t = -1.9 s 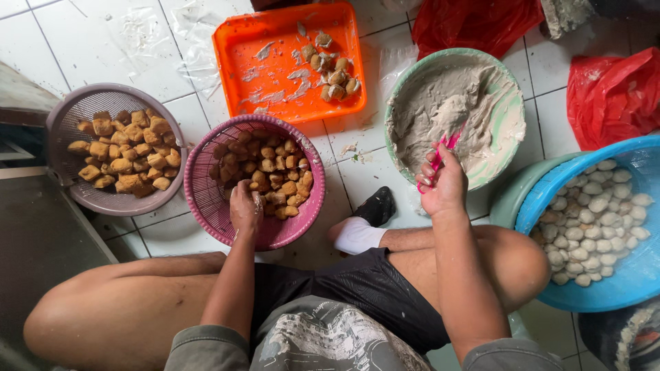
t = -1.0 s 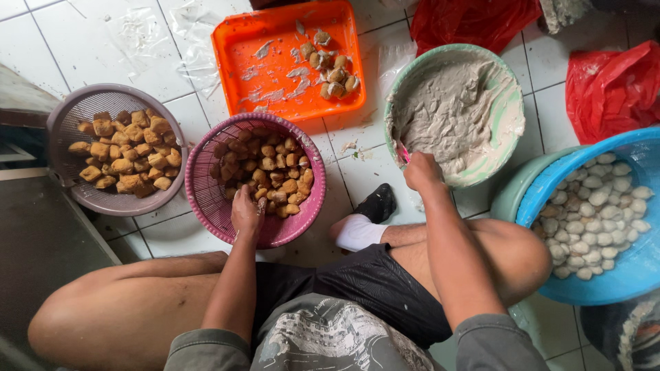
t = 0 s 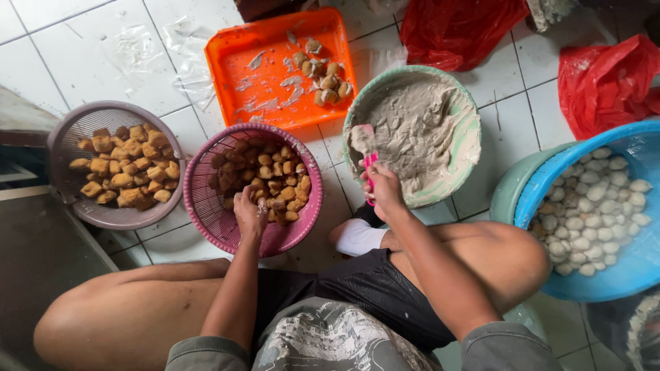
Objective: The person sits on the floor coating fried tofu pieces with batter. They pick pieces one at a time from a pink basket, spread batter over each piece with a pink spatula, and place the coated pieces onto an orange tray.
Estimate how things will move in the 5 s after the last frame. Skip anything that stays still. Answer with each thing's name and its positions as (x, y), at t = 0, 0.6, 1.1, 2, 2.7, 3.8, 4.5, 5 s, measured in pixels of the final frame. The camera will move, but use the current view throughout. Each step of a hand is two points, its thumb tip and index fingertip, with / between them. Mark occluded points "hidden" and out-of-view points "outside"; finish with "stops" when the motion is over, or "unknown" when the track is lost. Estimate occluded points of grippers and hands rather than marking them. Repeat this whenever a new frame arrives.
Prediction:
pink spatula: (369, 157) (384, 146) (391, 144) (370, 156) (422, 122) (387, 158) (424, 143) (420, 143)
fried tofu piece: hidden (355, 177) (367, 178) (338, 166) (309, 147) hidden hidden hidden
left hand: (262, 198)/(256, 186) (359, 180)/(351, 171) (363, 180)/(363, 190) (337, 173)/(337, 137) (321, 141)/(318, 134) (279, 203)/(271, 199) (265, 183)/(248, 178) (332, 163)/(316, 162)
right hand: (369, 167)/(361, 164) (358, 183)/(367, 181) (369, 184)/(372, 176) (384, 168)/(380, 157) (426, 141)/(414, 142) (388, 170)/(386, 165) (421, 148)/(416, 153) (398, 161)/(401, 160)

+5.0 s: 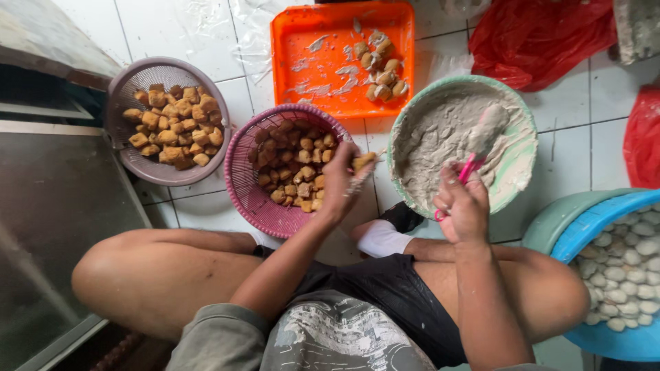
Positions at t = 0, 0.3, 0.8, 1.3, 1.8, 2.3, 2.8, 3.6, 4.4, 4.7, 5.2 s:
pink spatula: (474, 158) (478, 162) (470, 167) (449, 158) (450, 160) (512, 152) (418, 192) (474, 161) (508, 165) (473, 167) (474, 153)
fried tofu piece: (363, 162) (443, 172) (422, 157) (429, 129) (409, 138) hidden hidden hidden hidden hidden hidden
fried tofu piece: hidden hidden hidden hidden hidden hidden hidden (346, 161) (469, 176) (435, 127) (450, 133)
left hand: (376, 161)/(360, 156) (435, 170)/(424, 185) (422, 150)/(423, 156) (423, 156)/(426, 123) (419, 155)/(412, 130) (380, 89)/(360, 74) (297, 175)/(296, 161) (347, 174)/(352, 166) (450, 178)/(455, 174) (426, 128)/(424, 130) (442, 163)/(444, 112)
right hand: (447, 171)/(450, 171) (440, 180)/(445, 172) (446, 177)/(437, 183) (451, 172)/(451, 156) (460, 175)/(469, 155) (499, 164)/(489, 151) (428, 205)/(428, 205) (453, 172)/(461, 177) (472, 175)/(471, 175) (480, 176)/(445, 185) (475, 170)/(481, 152)

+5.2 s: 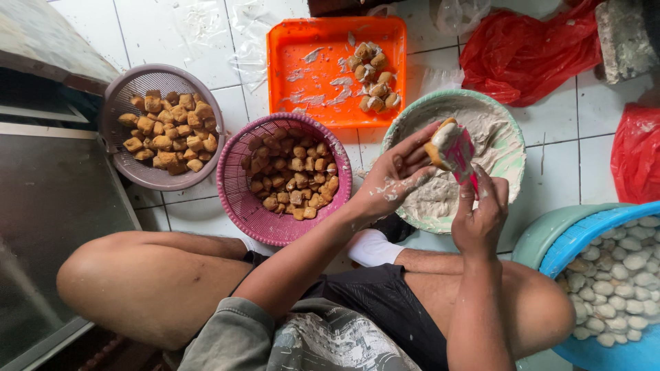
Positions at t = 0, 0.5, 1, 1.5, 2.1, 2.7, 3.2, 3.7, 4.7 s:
pink spatula: (465, 165) (465, 161) (512, 162) (510, 165) (492, 161) (481, 168) (492, 161) (468, 168) (450, 158)
fried tofu piece: (441, 145) (390, 135) (357, 57) hidden hidden hidden hidden hidden hidden
fried tofu piece: hidden hidden hidden hidden hidden (440, 172) (442, 178) (432, 142) (395, 132)
left hand: (432, 174)/(436, 124) (389, 152)/(392, 129) (378, 90)/(352, 54) (307, 174)/(308, 155) (328, 159)/(326, 148) (449, 171)/(440, 166) (435, 173)/(439, 163) (434, 144)/(431, 144) (399, 145)/(398, 132)
right hand: (466, 182)/(472, 164) (466, 180)/(468, 170) (506, 173)/(485, 163) (507, 172)/(487, 164) (483, 171)/(472, 169) (453, 174)/(451, 173) (461, 180)/(464, 176) (474, 177)/(443, 179) (455, 176)/(463, 161)

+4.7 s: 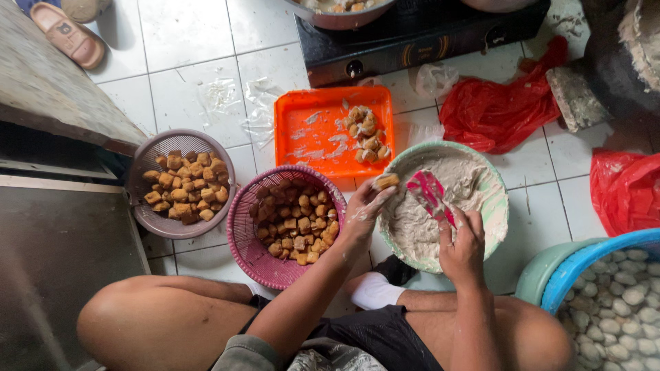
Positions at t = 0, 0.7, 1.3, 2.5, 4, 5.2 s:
pink spatula: (436, 203) (450, 193) (440, 195) (417, 249) (420, 227) (415, 221)
fried tofu piece: hidden hidden hidden hidden (393, 239) (394, 204)
left hand: (389, 194)/(388, 183) (303, 190)/(301, 184) (313, 226)/(296, 214) (285, 235)/(274, 232) (398, 246)/(395, 230) (388, 225)/(379, 183)
right hand: (443, 219)/(449, 205) (447, 206)/(435, 205) (422, 194)/(431, 209) (425, 272)/(424, 270) (403, 238)/(397, 244) (424, 234)/(426, 221)

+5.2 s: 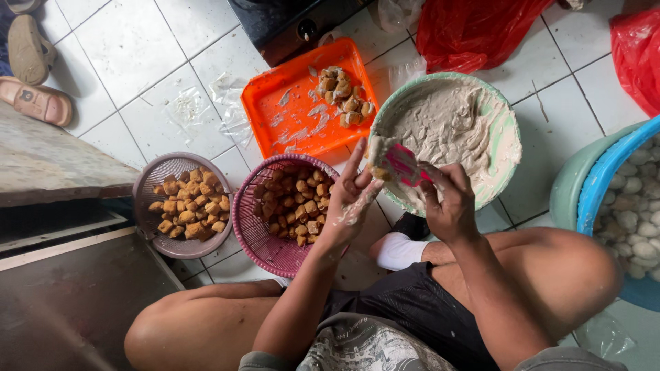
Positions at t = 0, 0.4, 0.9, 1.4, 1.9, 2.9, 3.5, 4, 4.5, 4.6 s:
pink spatula: (410, 170) (430, 154) (442, 153) (494, 140) (497, 138) (440, 150) (464, 147) (456, 148) (418, 158) (420, 157)
fried tofu piece: (379, 161) (362, 141) (376, 150) hidden hidden hidden hidden hidden hidden hidden
fried tofu piece: hidden hidden hidden hidden hidden (416, 174) (429, 173) (429, 178) (391, 144) (394, 142)
left hand: (378, 185)/(359, 143) (374, 152)/(361, 135) (384, 163)/(377, 146) (322, 117)/(301, 106) (314, 218)/(303, 214) (418, 182)/(408, 173) (432, 177)/(428, 171) (420, 182)/(430, 180) (388, 158)/(386, 145) (384, 159)/(390, 144)
right hand: (424, 181)/(422, 166) (446, 169)/(450, 159) (448, 172)/(443, 164) (494, 149)/(473, 151) (495, 150)/(486, 149) (436, 169)/(426, 167) (441, 174)/(448, 166) (435, 175)/(437, 169) (429, 175)/(418, 173) (432, 173)/(425, 165)

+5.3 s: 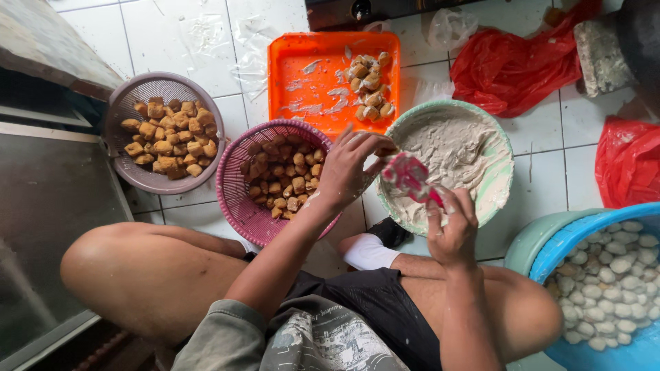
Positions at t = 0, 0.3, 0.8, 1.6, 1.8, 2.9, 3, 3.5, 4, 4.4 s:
pink spatula: (421, 187) (452, 178) (483, 180) (473, 179) (472, 179) (455, 183) (454, 183) (434, 185) (441, 186) (426, 187)
fried tofu piece: hidden hidden hidden hidden hidden (419, 198) (414, 188) (417, 181) (406, 163) (385, 142)
left hand: (385, 165)/(389, 145) (390, 169)/(387, 155) (335, 126)/(326, 113) (316, 212)/(314, 203) (308, 190)/(306, 188) (407, 200)/(414, 193) (405, 187)/(408, 186) (420, 193)/(421, 154) (409, 181)/(413, 149) (377, 147)/(387, 126)
right hand: (434, 199)/(436, 187) (452, 191)/(432, 191) (484, 189)/(462, 190) (474, 186)/(452, 186) (467, 189)/(452, 191) (427, 198)/(426, 196) (424, 198)/(424, 194) (428, 200)/(425, 195) (443, 198)/(453, 184) (423, 203)/(426, 199)

